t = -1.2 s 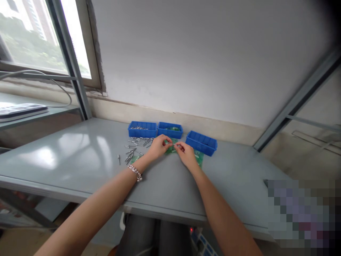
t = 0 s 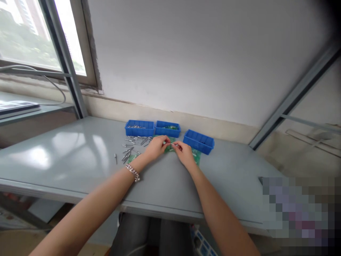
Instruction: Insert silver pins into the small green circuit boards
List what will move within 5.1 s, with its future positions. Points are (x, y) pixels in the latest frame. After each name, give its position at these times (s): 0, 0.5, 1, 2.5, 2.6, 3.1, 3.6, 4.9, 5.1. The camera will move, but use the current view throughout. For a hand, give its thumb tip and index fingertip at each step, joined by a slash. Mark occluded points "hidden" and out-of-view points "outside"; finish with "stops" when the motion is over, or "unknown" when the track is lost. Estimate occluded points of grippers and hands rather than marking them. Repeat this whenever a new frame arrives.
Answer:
silver pin: (172, 144) (172, 144) (172, 144) (171, 143) (165, 139) (129, 122) (124, 123) hidden hidden
left hand: (169, 144)/(170, 144) (169, 144)/(170, 143) (170, 143)/(169, 142) (169, 144)/(169, 141) (165, 139)/(165, 136) (132, 123)/(131, 122) (127, 122)/(126, 121) (136, 127)/(137, 126) (144, 137)/(146, 136)

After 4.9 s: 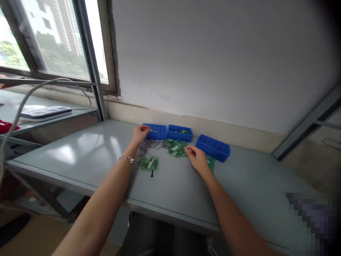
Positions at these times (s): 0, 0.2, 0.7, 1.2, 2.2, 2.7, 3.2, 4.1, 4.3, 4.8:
silver pin: hidden hidden hidden (172, 140) (182, 145) stops
left hand: (150, 130)/(150, 129) (157, 140)/(158, 139) (157, 145)/(160, 144) (174, 142)/(173, 139) (185, 147)/(184, 144) stops

